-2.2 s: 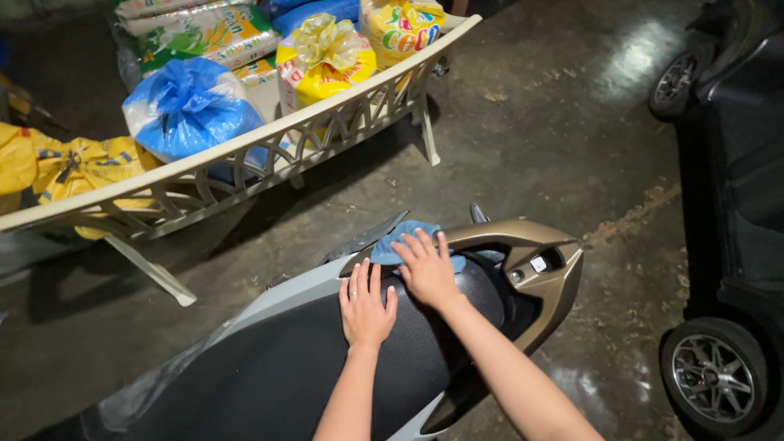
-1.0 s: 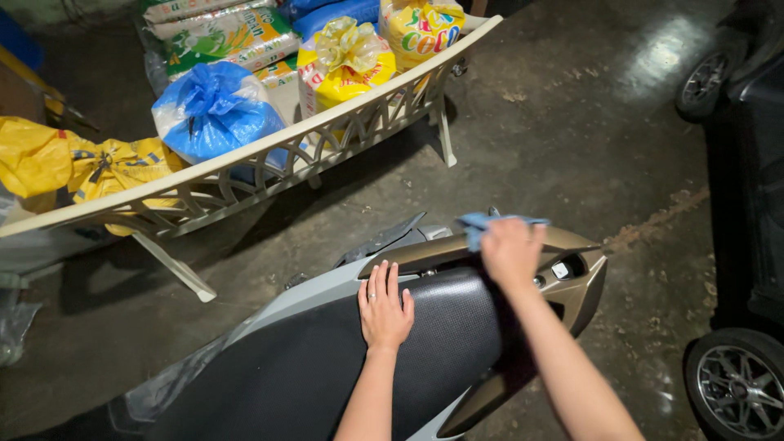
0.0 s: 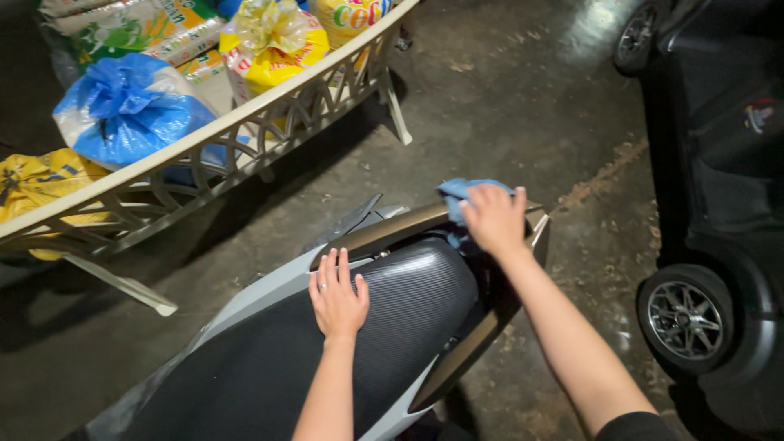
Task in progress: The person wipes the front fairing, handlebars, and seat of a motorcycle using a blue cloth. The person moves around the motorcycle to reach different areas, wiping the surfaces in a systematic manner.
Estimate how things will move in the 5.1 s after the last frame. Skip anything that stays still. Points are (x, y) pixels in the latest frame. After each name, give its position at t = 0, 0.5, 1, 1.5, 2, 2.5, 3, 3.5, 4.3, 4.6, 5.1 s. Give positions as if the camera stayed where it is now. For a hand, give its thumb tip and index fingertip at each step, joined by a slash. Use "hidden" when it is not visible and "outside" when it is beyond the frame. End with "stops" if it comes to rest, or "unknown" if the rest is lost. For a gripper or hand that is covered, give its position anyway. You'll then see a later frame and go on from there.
blue cloth: (467, 197) (494, 276) (480, 278) (452, 256) (435, 264) (327, 297) (286, 316) (222, 351) (349, 282) (344, 305) (337, 298)
left hand: (358, 276)/(341, 250) (364, 279)/(347, 254) (364, 287)/(347, 261) (359, 289)/(344, 263) (349, 298)/(334, 274) (250, 378)/(224, 361) (228, 405)/(198, 390) (223, 413)/(197, 399) (255, 390)/(240, 364) (310, 353)/(300, 326) (305, 330)/(295, 300)
right hand: (465, 207)/(472, 191) (480, 311)/(489, 287) (466, 298)/(479, 275) (435, 266)/(440, 241) (418, 278)/(412, 258) (340, 314)/(332, 293) (260, 349)/(264, 332) (195, 390)/(194, 373) (347, 296)/(341, 281) (340, 340)/(334, 322) (337, 333)/(332, 304)

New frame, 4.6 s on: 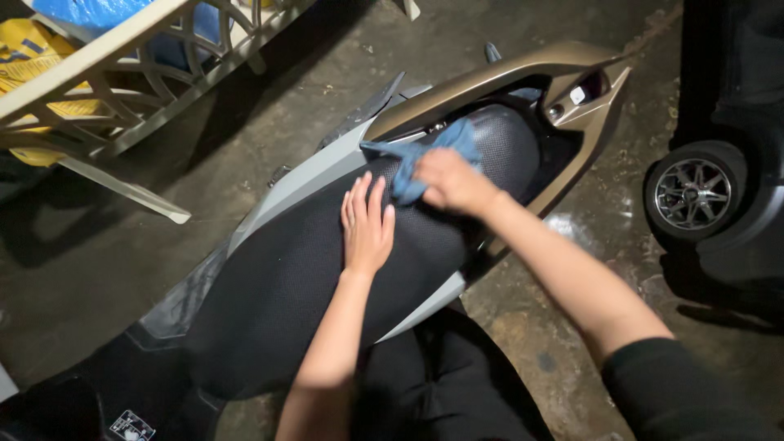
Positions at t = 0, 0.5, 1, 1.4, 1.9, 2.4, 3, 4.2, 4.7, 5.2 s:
blue cloth: (426, 157) (418, 150) (528, 158) (452, 269) (579, 196) (629, 61) (647, 40) (388, 150) (495, 74) (287, 222)
left hand: (391, 210)/(380, 180) (381, 188)/(369, 157) (401, 188)/(390, 155) (404, 189)/(393, 155) (467, 185)/(462, 147) (501, 163)/(493, 130) (488, 160)/(467, 134) (402, 237)/(377, 221) (328, 282)/(302, 268) (330, 288)/(305, 276)
right hand: (424, 195)/(416, 175) (417, 190)/(414, 156) (518, 175)/(526, 170) (448, 274)/(457, 266) (551, 213)/(575, 201) (609, 82)/(621, 57) (632, 60)/(658, 17) (393, 169)/(373, 146) (502, 91)/(512, 80) (306, 233)/(293, 221)

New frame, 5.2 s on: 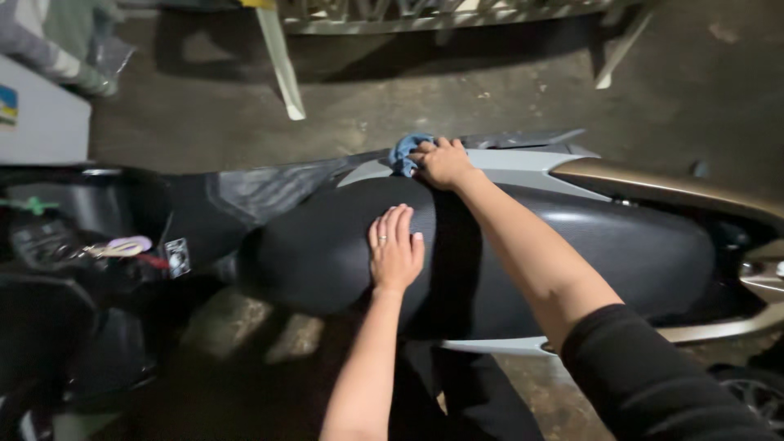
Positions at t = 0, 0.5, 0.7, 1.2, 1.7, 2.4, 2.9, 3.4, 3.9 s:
blue cloth: (409, 153) (428, 158) (332, 186) (384, 281) (663, 257) (462, 328) (546, 326) (556, 308) (628, 300)
left hand: (418, 234)/(408, 208) (305, 272)/(291, 251) (305, 284)/(290, 265) (363, 273)/(347, 244) (454, 294)/(441, 249) (452, 296)/(440, 257) (483, 296)/(476, 261) (559, 280)/(576, 247) (609, 273)/(632, 239)
right hand: (417, 174)/(414, 157) (415, 190)/(426, 162) (328, 223)/(330, 195) (398, 312)/(379, 291) (649, 302)/(662, 268) (477, 354)/(462, 331) (561, 345)/(549, 324) (564, 332)/(562, 320) (595, 297)/(644, 300)

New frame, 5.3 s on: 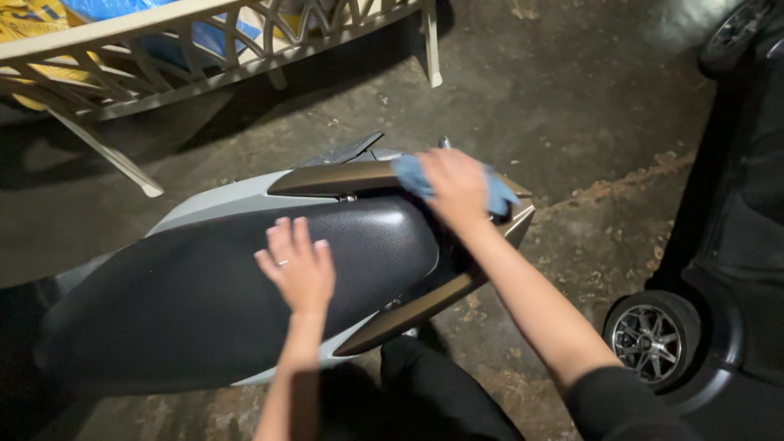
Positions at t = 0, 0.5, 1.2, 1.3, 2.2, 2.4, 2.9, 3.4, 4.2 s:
blue cloth: (447, 181) (454, 175) (449, 181) (448, 168) (141, 349) (211, 316) (83, 327) (127, 356) outside
left hand: (323, 244)/(300, 220) (276, 249)/(248, 229) (282, 258)/(254, 239) (283, 258)/(255, 239) (120, 336)/(86, 319) (104, 347)/(70, 331) (95, 367)/(80, 345) outside outside
right hand: (428, 184)/(423, 158) (390, 180)/(398, 158) (434, 174)/(444, 165) (432, 161)/(441, 161) (168, 378)/(142, 359) (242, 341)/(213, 319) (88, 363)/(48, 335) (165, 382)/(131, 364) (8, 425)/outside

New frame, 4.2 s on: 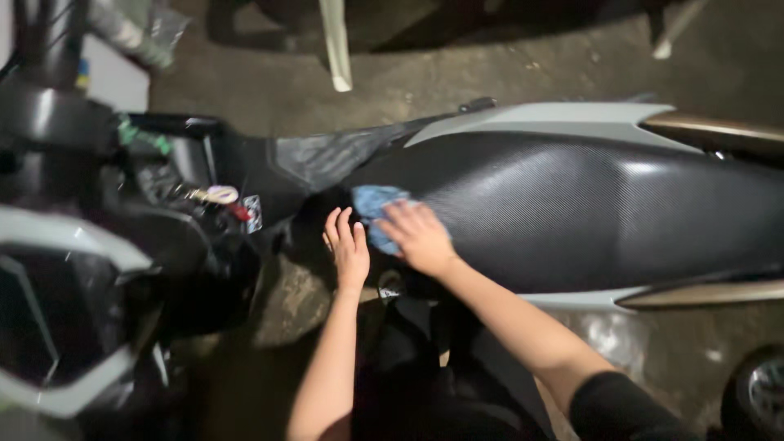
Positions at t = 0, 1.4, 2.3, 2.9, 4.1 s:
blue cloth: (382, 213) (660, 199) (710, 160) (716, 157) (388, 170)
left hand: (361, 226)/(351, 209) (499, 225)/(479, 179) (543, 202)/(523, 163) (526, 209)/(510, 172) (367, 281)/(360, 265)
right hand: (398, 247)/(382, 217) (629, 223)/(667, 200) (693, 189)/(716, 157) (687, 185)/(721, 153) (384, 197)/(386, 176)

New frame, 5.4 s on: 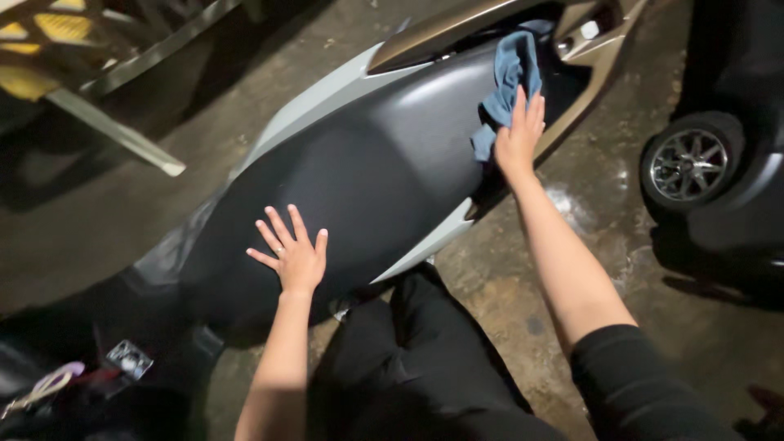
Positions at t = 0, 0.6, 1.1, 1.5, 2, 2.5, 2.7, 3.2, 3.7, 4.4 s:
blue cloth: (510, 88) (469, 99) (494, 138) outside (400, 54) (447, 36) (389, 71) (484, 21) (471, 27) (563, 80)
left hand: (325, 234)/(289, 207) (349, 190)/(296, 170) (429, 131)/(406, 101) (431, 124)/(418, 93) (424, 123)/(413, 94) (406, 123)/(397, 94) (404, 124)/(393, 100) (402, 123)/(391, 95) (399, 124)/(391, 97) (434, 97)/(416, 78)
right hand: (508, 129)/(522, 89) (465, 112)/(487, 89) (494, 161)/(501, 134) (580, 12)/outside (414, 66)/(399, 41) (440, 62)/(446, 34) (379, 89)/(380, 55) (481, 32)/(487, 14) (479, 53)/(484, 24) (573, 89)/(583, 64)

